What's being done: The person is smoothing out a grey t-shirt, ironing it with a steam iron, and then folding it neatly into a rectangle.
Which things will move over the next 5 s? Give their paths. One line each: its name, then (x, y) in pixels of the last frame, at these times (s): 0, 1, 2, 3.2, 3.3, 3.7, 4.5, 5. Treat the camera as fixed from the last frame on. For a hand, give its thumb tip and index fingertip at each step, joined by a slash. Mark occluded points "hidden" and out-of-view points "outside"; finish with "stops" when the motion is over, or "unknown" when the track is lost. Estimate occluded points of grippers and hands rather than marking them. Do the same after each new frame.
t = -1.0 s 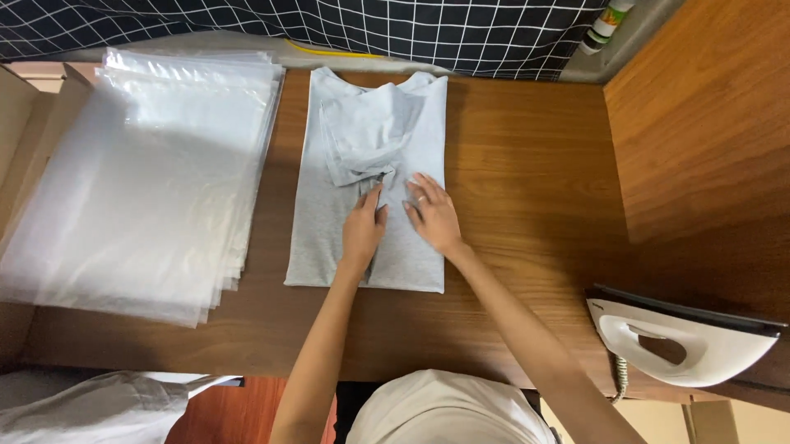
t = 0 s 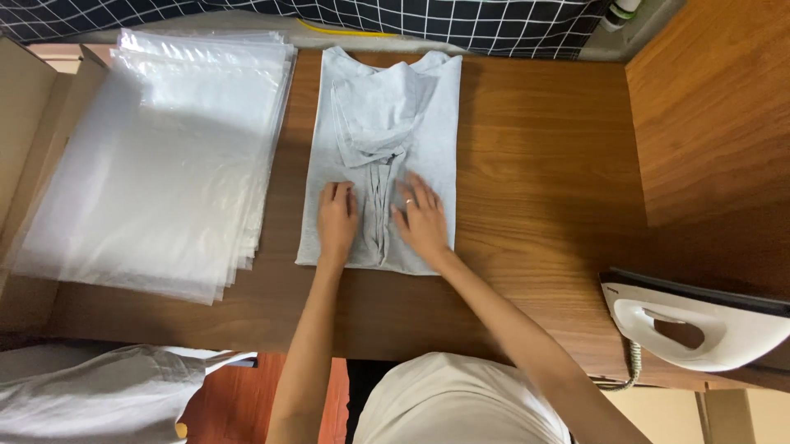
grey t-shirt: (383, 164) (438, 205) stops
left hand: (350, 195)/(352, 187) (405, 166)/(399, 161) (420, 162)/(401, 160) (421, 170)/(408, 142) (417, 173)/(398, 149) (412, 168)/(391, 148) (412, 185)/(396, 164) (409, 175)/(389, 152)
right hand: (391, 210)/(399, 185) (480, 191)/(485, 198) (468, 179)/(474, 163) (460, 156)/(462, 138) (450, 154)/(453, 129) (479, 124)/(488, 102) (436, 172)/(450, 142) (475, 139)/(480, 114)

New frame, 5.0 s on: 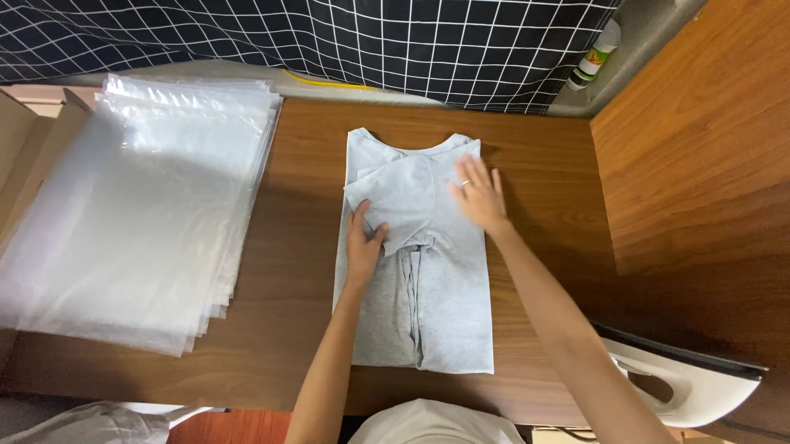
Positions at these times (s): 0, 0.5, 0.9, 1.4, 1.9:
left hand: (387, 223)/(367, 199) (400, 210)/(385, 179) (462, 233)/(463, 224) (430, 229)/(423, 202) (413, 196)/(409, 174)
right hand: (452, 187)/(456, 162) (447, 188)/(452, 170) (456, 190)/(458, 187) (444, 211)/(450, 187) (436, 221)/(445, 198)

